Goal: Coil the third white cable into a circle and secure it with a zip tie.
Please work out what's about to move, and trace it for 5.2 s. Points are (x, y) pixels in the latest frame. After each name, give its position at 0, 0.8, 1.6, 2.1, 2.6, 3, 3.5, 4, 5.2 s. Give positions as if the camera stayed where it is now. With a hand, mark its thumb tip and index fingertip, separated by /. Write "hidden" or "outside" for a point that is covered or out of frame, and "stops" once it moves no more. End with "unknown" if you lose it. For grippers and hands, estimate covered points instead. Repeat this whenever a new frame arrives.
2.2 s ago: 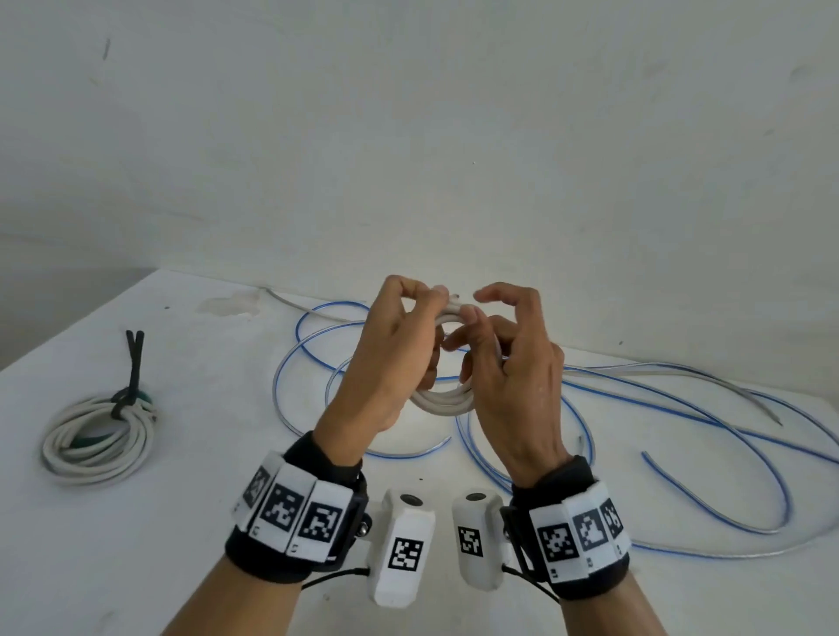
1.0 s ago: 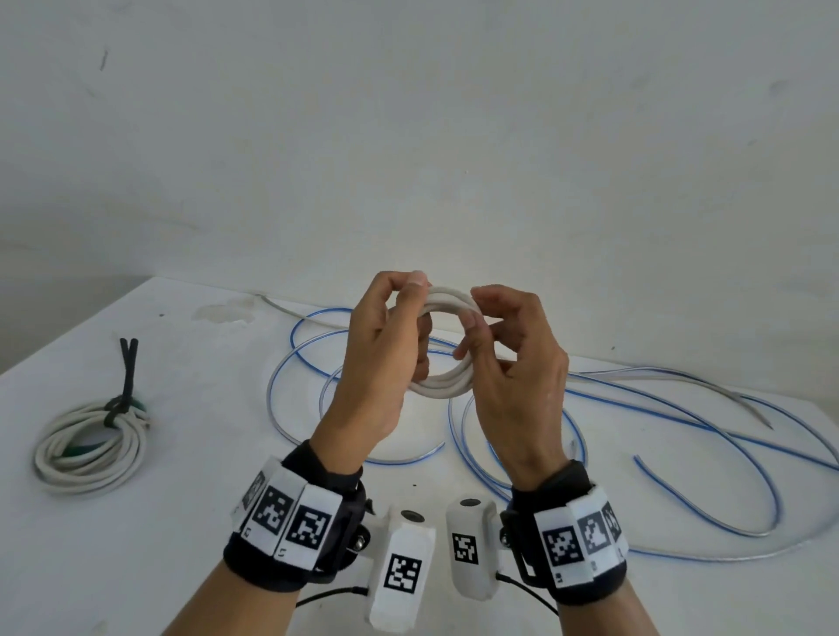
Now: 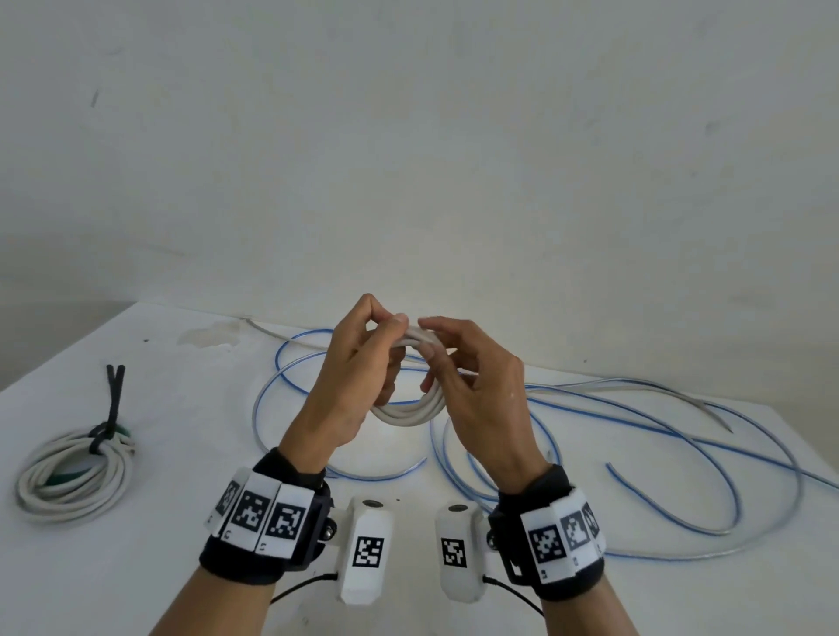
white cable coil: (410, 378) (635, 485) (625, 494) (492, 406) (425, 411) (411, 402) (410, 396) (419, 407) (421, 404)
black zip tie: hidden hidden (823, 482) (546, 368) (440, 375) (411, 358) (421, 382) (437, 389) (444, 380)
left hand: (398, 320)/(383, 344) (646, 421)/(629, 433) (619, 430)/(608, 441) (472, 348)/(462, 365) (411, 361)/(402, 376) (393, 352)/(391, 359) (403, 344)/(409, 354) (426, 361)/(430, 374) (433, 361)/(431, 375)
right hand: (429, 346)/(423, 330) (755, 511)/(772, 515) (833, 491)/(818, 487) (581, 333)/(553, 319) (454, 363)/(442, 363) (440, 385)/(431, 379) (442, 376)/(445, 378) (448, 380)/(442, 384) (450, 378)/(442, 385)

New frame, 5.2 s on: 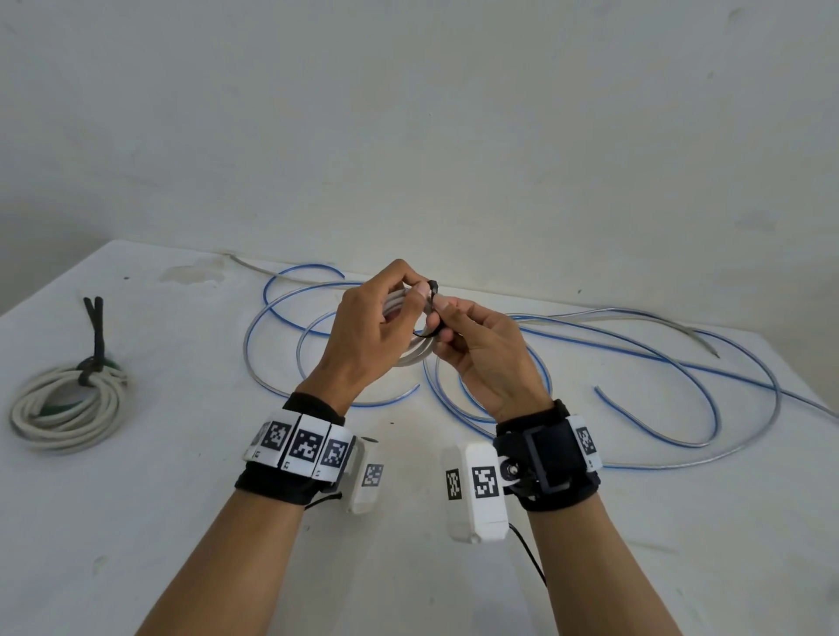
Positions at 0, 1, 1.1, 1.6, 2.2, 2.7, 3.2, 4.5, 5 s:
white cable coil: (410, 329) (429, 331) (425, 330) (455, 343) (463, 361) (470, 359) (479, 362) (472, 373) (339, 367)
black zip tie: (433, 304) (440, 294) (437, 290) (465, 305) (483, 306) (498, 281) (509, 274) (502, 280) (398, 269)
left hand: (421, 285)/(420, 300) (431, 277)/(436, 292) (428, 273)/(434, 290) (457, 282)/(460, 301) (471, 299)/(468, 321) (482, 287)/(471, 318) (477, 290)/(496, 308) (481, 310)/(482, 329) (375, 296)/(394, 339)
right hand: (439, 302)/(431, 309) (438, 289)/(451, 272) (440, 298)/(451, 270) (494, 268)/(475, 288) (505, 260)/(492, 278) (500, 259)/(491, 277) (509, 254)/(498, 274) (505, 259)/(493, 272) (384, 259)/(387, 274)

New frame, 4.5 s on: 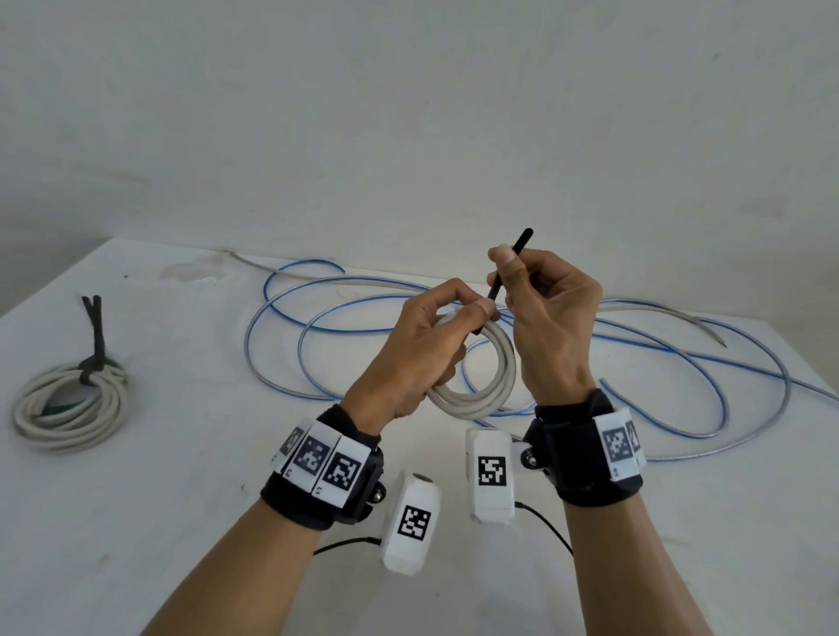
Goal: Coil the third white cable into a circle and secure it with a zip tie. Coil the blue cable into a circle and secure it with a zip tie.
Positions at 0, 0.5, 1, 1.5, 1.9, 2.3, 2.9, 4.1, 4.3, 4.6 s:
white cable coil: (473, 367) (335, 364) (95, 380) (57, 416) (46, 443) (64, 441) stops
black zip tie: (503, 271) (395, 262) (93, 282) (63, 338) (72, 355) stops
blue cable: (600, 338) (600, 338) (600, 338) (600, 338) (600, 338) (600, 338) (486, 326) (457, 272) (442, 263) (437, 248)
left hand: (482, 303)/(483, 322) (374, 290)/(393, 333) (53, 348)/(96, 352) (29, 428)/(18, 411) (31, 432)/(0, 413) (245, 366)/(223, 353) (452, 326)/(424, 320) (419, 264)/(432, 289) (393, 237)/(405, 264) (382, 230)/(407, 253)
right hand: (505, 249)/(494, 264) (381, 252)/(384, 267) (88, 316)/(123, 310) (83, 412)/(110, 395) (74, 435)/(100, 424) (262, 375)/(288, 367) (451, 366)/(451, 373) (495, 260)/(486, 277) (482, 272)/(472, 276) (487, 279)/(483, 275)

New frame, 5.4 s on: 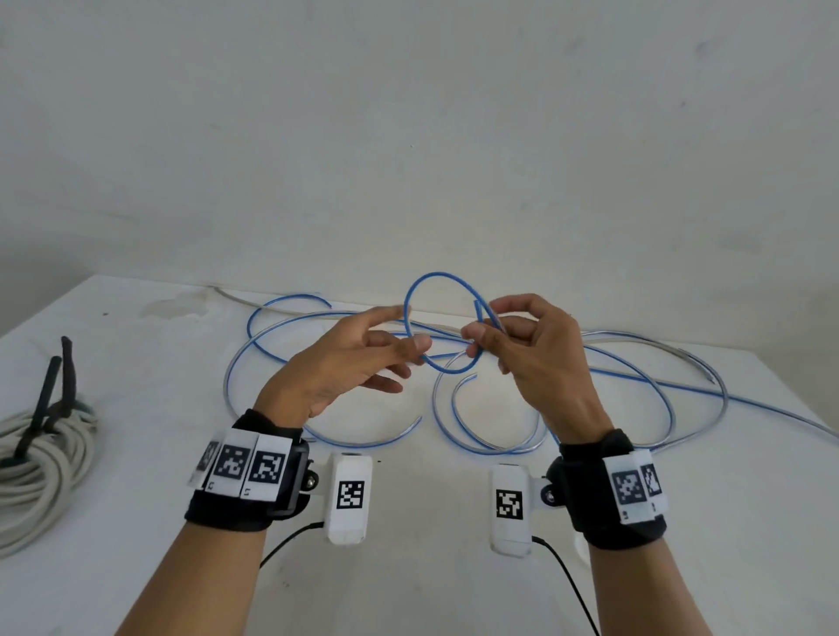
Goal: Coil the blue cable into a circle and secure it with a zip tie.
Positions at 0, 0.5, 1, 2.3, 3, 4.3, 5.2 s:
blue cable: (446, 323) (467, 348) (459, 361) (436, 345) (437, 363) (442, 349) (424, 369)
left hand: (425, 337)/(422, 314) (431, 334)/(437, 327) (432, 359)/(433, 358) (405, 316)/(413, 325) (421, 347)/(422, 347) (419, 332)/(423, 326) (428, 307)/(442, 331)
right hand: (470, 325)/(488, 311) (460, 344)/(467, 345) (447, 347)/(456, 332) (463, 328)/(472, 307) (456, 331)/(459, 329) (504, 296)/(509, 297) (443, 348)/(448, 349)

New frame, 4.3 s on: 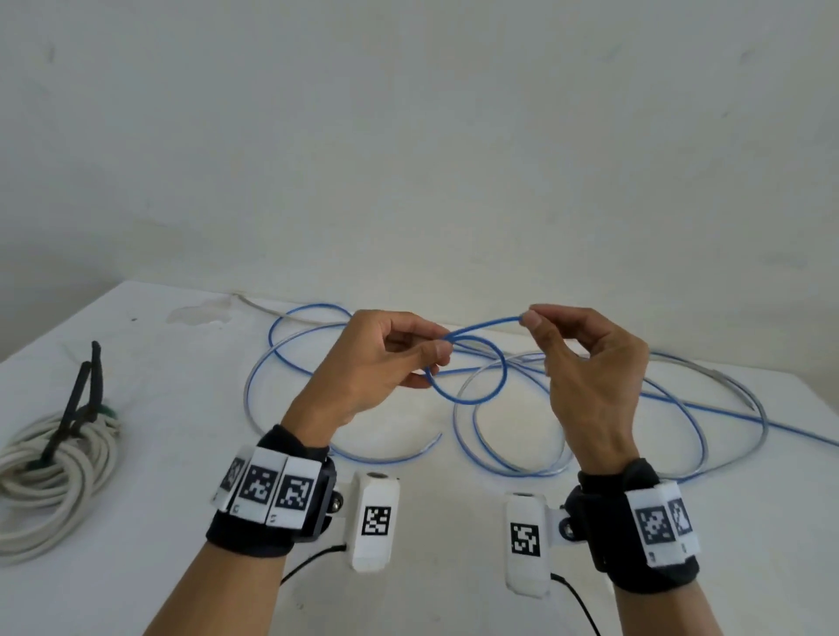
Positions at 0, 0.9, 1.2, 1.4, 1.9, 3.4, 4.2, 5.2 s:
blue cable: (468, 365) (448, 385) (447, 387) (420, 334) (433, 361) (438, 372) (424, 334) (432, 338)
left hand: (443, 346)/(447, 340) (453, 320)/(467, 345) (456, 323)/(429, 367) (401, 281)/(386, 323) (440, 303)/(414, 350) (442, 314)/(449, 347) (411, 275)/(411, 314) (416, 277)/(419, 315)
right hand: (533, 310)/(539, 312) (468, 363)/(473, 365) (469, 353)/(465, 349) (480, 335)/(477, 328) (485, 327)/(479, 335) (460, 352)/(454, 348) (444, 340)/(454, 317) (448, 345)/(444, 344)

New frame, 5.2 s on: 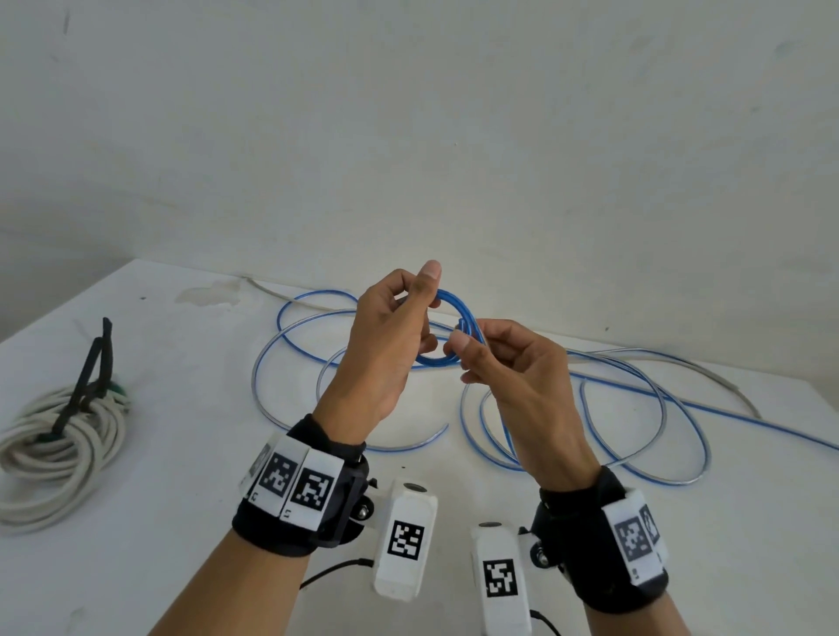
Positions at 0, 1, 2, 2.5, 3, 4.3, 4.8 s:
blue cable: (444, 328) (470, 321) (451, 403) (444, 360) (465, 324) (414, 305) (463, 296)
left hand: (431, 265)/(432, 305) (440, 311)/(448, 308) (457, 389)/(461, 370) (437, 345)/(440, 327) (443, 300)/(444, 286) (391, 240)/(385, 283) (439, 249)/(457, 283)
right hand: (461, 336)/(457, 335) (508, 315)/(510, 302) (464, 384)/(462, 379) (475, 334)/(471, 327) (507, 308)/(501, 308) (482, 320)/(475, 303) (500, 309)/(508, 301)

